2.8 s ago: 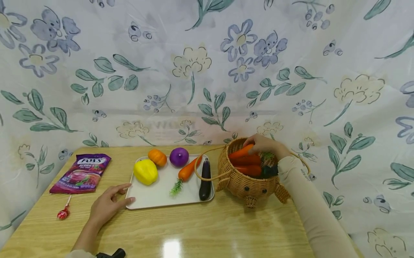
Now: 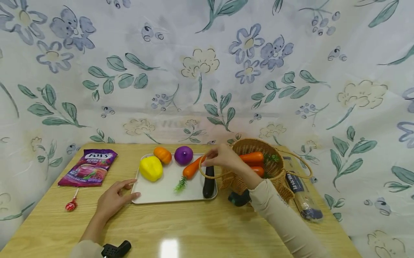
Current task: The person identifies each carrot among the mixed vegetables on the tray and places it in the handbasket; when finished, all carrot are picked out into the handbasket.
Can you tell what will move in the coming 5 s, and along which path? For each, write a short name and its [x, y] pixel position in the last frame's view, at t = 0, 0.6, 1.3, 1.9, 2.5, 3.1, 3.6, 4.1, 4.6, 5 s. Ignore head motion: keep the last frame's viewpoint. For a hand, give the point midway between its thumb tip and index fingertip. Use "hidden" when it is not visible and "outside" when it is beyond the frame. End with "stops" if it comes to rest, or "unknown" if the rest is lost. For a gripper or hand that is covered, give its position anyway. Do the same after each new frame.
orange toy carrot with green leaves: [193, 168] [193, 168] [194, 165] [195, 164] [192, 166] [177, 166] [183, 173] [192, 174] [213, 162] [233, 152]
right hand: [199, 162] [176, 180] [187, 168] [190, 167] [184, 171] [173, 172] [178, 177] [192, 177] [214, 165] [234, 154]

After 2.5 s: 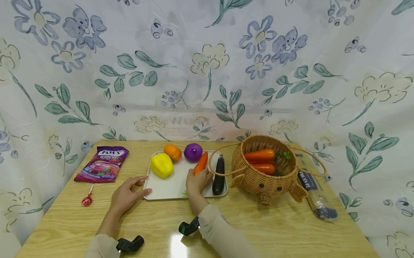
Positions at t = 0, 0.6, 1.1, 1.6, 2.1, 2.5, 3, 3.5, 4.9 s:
orange toy carrot with green leaves: [201, 163] [187, 163] [193, 171] [202, 171] [223, 159] [244, 150] [262, 144] [266, 148] [258, 166]
right hand: [194, 169] [183, 170] [189, 175] [202, 175] [225, 163] [244, 151] [263, 146] [270, 148] [257, 166]

